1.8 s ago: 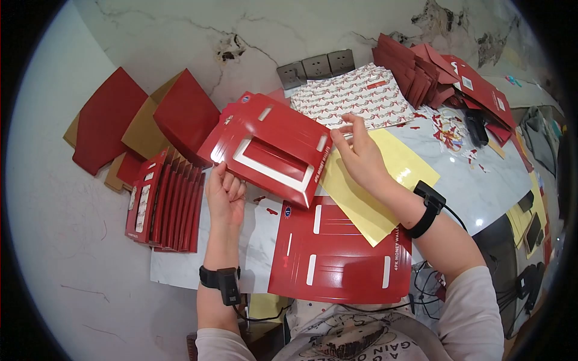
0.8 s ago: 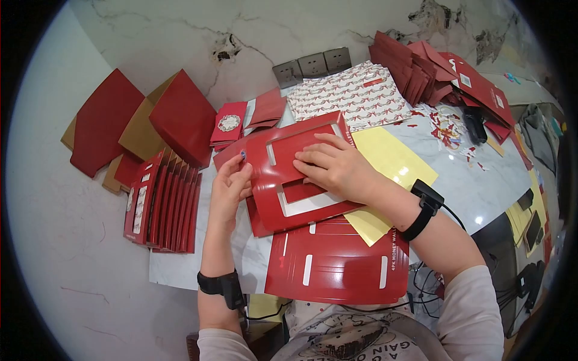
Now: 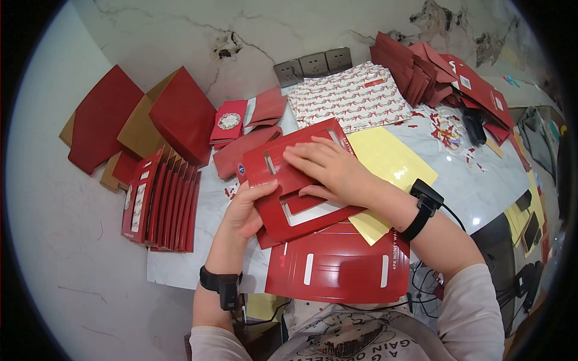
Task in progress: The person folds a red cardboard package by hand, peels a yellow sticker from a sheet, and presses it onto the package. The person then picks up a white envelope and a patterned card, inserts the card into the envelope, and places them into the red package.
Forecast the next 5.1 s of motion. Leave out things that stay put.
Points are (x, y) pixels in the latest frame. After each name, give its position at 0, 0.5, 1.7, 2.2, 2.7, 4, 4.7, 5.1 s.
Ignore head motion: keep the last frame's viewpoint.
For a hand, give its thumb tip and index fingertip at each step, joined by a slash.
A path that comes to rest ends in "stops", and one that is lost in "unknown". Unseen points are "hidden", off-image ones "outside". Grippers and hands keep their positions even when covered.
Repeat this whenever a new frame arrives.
red cardboard package with windows: (301, 182) (302, 188) (304, 203) (305, 206) stops
left hand: (273, 181)/(277, 164) (277, 180)/(278, 168) (294, 211)/(290, 183) (295, 214)/(292, 192) (294, 213)/(298, 190) (294, 218)/(302, 199) (295, 217)/(306, 180) (298, 218)/(308, 183)
right hand: (304, 192)/(290, 160) (306, 198)/(299, 166) (317, 208)/(317, 173) (314, 215)/(313, 187) (322, 209)/(306, 190) (325, 209)/(312, 204) (322, 211)/(330, 201) (320, 215)/(331, 202)

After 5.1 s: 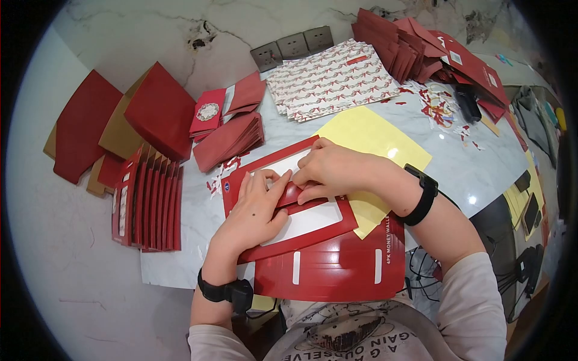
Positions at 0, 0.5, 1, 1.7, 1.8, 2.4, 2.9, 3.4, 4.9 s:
red cardboard package with windows: (289, 199) (289, 199) (287, 200) (289, 204) (289, 205) (292, 205) (295, 204) (283, 211) (213, 224)
left hand: (280, 209)/(288, 170) (294, 202)/(291, 169) (260, 185)/(269, 178) (272, 213)/(270, 189) (276, 216)/(273, 188) (272, 217)/(275, 190) (275, 214)/(281, 180) (273, 220)/(276, 193) (279, 207)/(284, 180)
right hand: (303, 204)/(315, 190) (306, 207)/(315, 191) (309, 186)/(316, 174) (292, 209)/(282, 174) (295, 208)/(278, 175) (306, 199)/(279, 176) (303, 199)/(281, 175) (295, 209)/(299, 198) (310, 152)/(313, 137)

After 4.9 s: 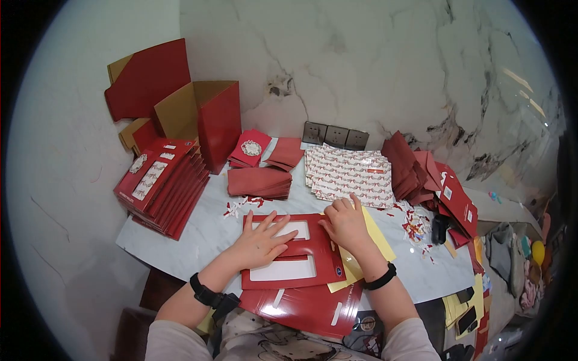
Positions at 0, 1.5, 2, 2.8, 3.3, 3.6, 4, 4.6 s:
white card with ribbon pattern: (352, 175) (345, 143) (296, 204) (293, 229) (297, 237) (297, 235) (296, 213) (295, 210)
left hand: (284, 248)/(296, 233) (264, 182)/(263, 159) (271, 190)/(276, 182) (267, 198)/(284, 193) (278, 201)/(291, 196) (280, 200)/(289, 195) (266, 185)/(274, 177) (270, 194)/(274, 180)
right hand: (321, 223)/(328, 214) (383, 142)/(384, 138) (318, 175)/(316, 153) (337, 204)/(311, 198) (310, 202)/(310, 203) (309, 196)/(310, 192) (315, 188)/(314, 180) (317, 188)/(311, 176)

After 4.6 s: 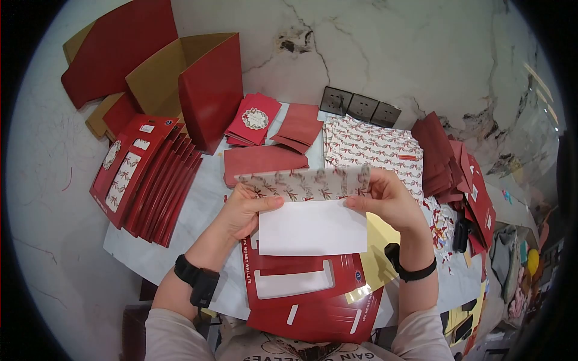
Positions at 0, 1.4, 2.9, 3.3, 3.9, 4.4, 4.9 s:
white card with ribbon pattern: (312, 212) (314, 219) (282, 185) (260, 187) (243, 189) (205, 177) (214, 177)
small bunch of red envelopes: (298, 126) (298, 126) (298, 126) (298, 126) (275, 134) (287, 149) (306, 145)
left hand: (282, 201)/(288, 179) (294, 209)/(303, 196) (290, 196)/(295, 181) (260, 195)/(259, 161) (246, 193)/(247, 164) (197, 182)/(190, 144) (208, 180)/(204, 144)
right hand: (350, 201)/(343, 181) (338, 199)/(338, 199) (317, 202)/(317, 194) (323, 157)/(324, 147) (299, 151)/(298, 142) (302, 178)/(291, 167) (288, 191)/(288, 184)

